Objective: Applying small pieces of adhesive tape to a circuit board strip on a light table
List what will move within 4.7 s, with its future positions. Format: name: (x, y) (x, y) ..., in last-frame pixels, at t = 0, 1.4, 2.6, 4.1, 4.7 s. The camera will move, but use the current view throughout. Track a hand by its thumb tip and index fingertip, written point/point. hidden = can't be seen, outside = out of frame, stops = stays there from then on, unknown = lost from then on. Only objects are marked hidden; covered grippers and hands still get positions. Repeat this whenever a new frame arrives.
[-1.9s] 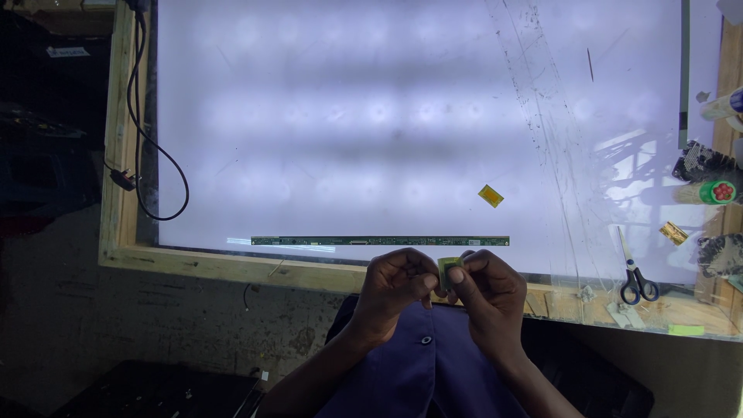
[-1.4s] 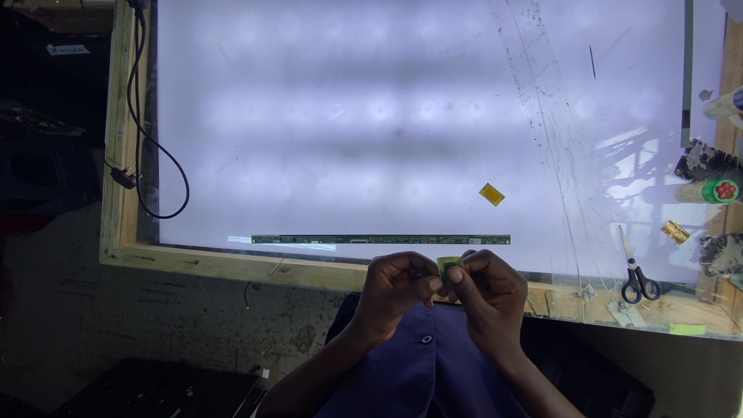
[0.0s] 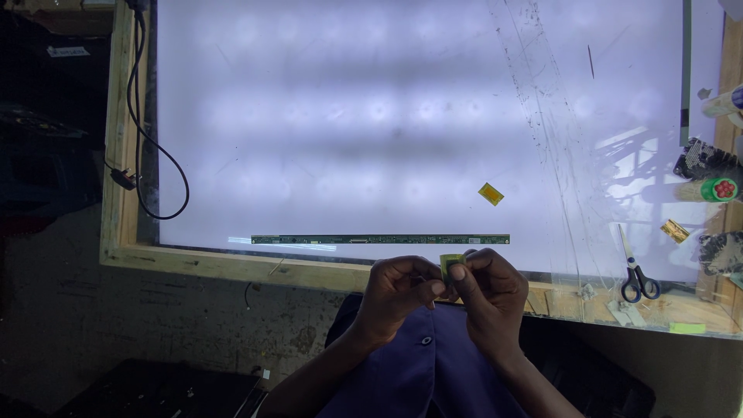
left hand: (444, 286)/(442, 280) (441, 282)/(439, 280) (437, 279)/(438, 279) (428, 270)/(433, 261) (423, 262)/(423, 260)
right hand: (454, 266)/(460, 278) (451, 263)/(457, 275) (450, 264)/(454, 276) (441, 262)/(445, 284) (445, 269)/(446, 269)

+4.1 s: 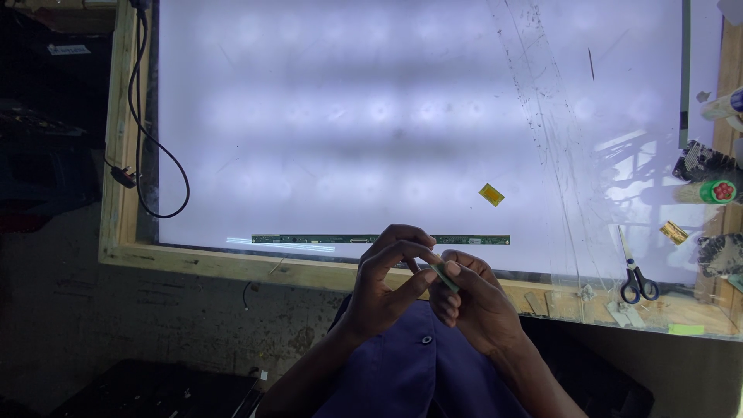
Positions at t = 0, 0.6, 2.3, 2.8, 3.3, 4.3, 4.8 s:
small amber film piece: (445, 276) (440, 266) (436, 264) (434, 263) (432, 263) stops

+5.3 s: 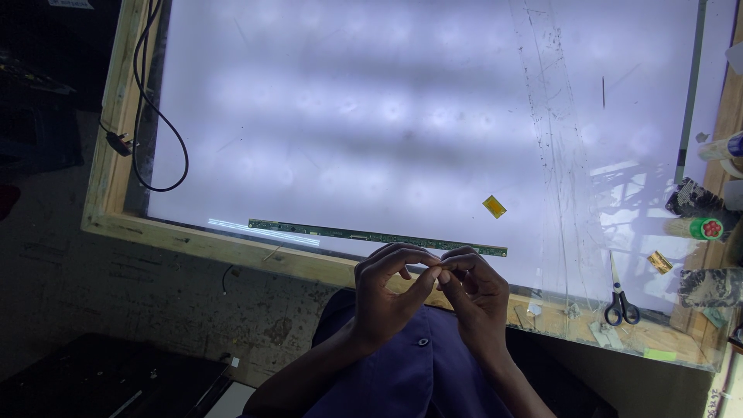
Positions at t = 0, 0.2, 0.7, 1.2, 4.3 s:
right hand: (438, 272)/(437, 273) (438, 272)/(437, 272) (447, 267)/(446, 265) (445, 268)/(444, 271) (409, 242)/(406, 246)

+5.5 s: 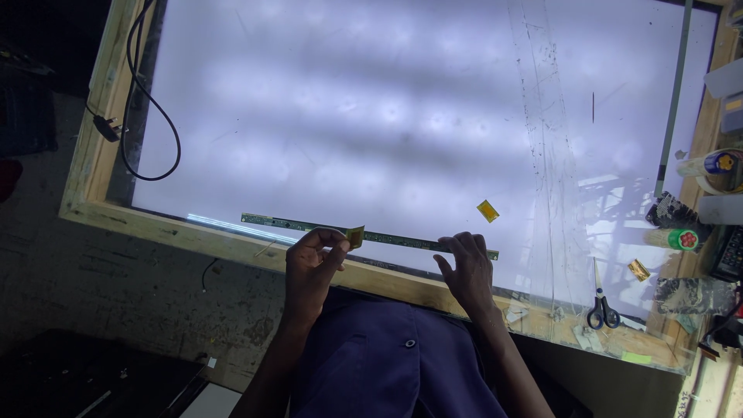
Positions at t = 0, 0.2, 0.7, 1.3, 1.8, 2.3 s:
long green circuit board strip: (370, 237) (367, 238) (376, 237) (407, 152) (427, 161) (389, 189)
small amber film piece: (354, 238) (339, 236) (326, 230) (376, 234) (388, 247) (388, 247)
left hand: (347, 242)/(347, 243) (331, 241)/(331, 241) (320, 236)/(321, 236) (367, 236)/(365, 237) (390, 212)/(399, 211) (429, 213)/(430, 224)
right hand: (437, 257)/(440, 244) (435, 255)/(439, 247) (441, 259)/(440, 254) (475, 257)/(477, 247) (520, 274)/(529, 258) (513, 282)/(528, 265)

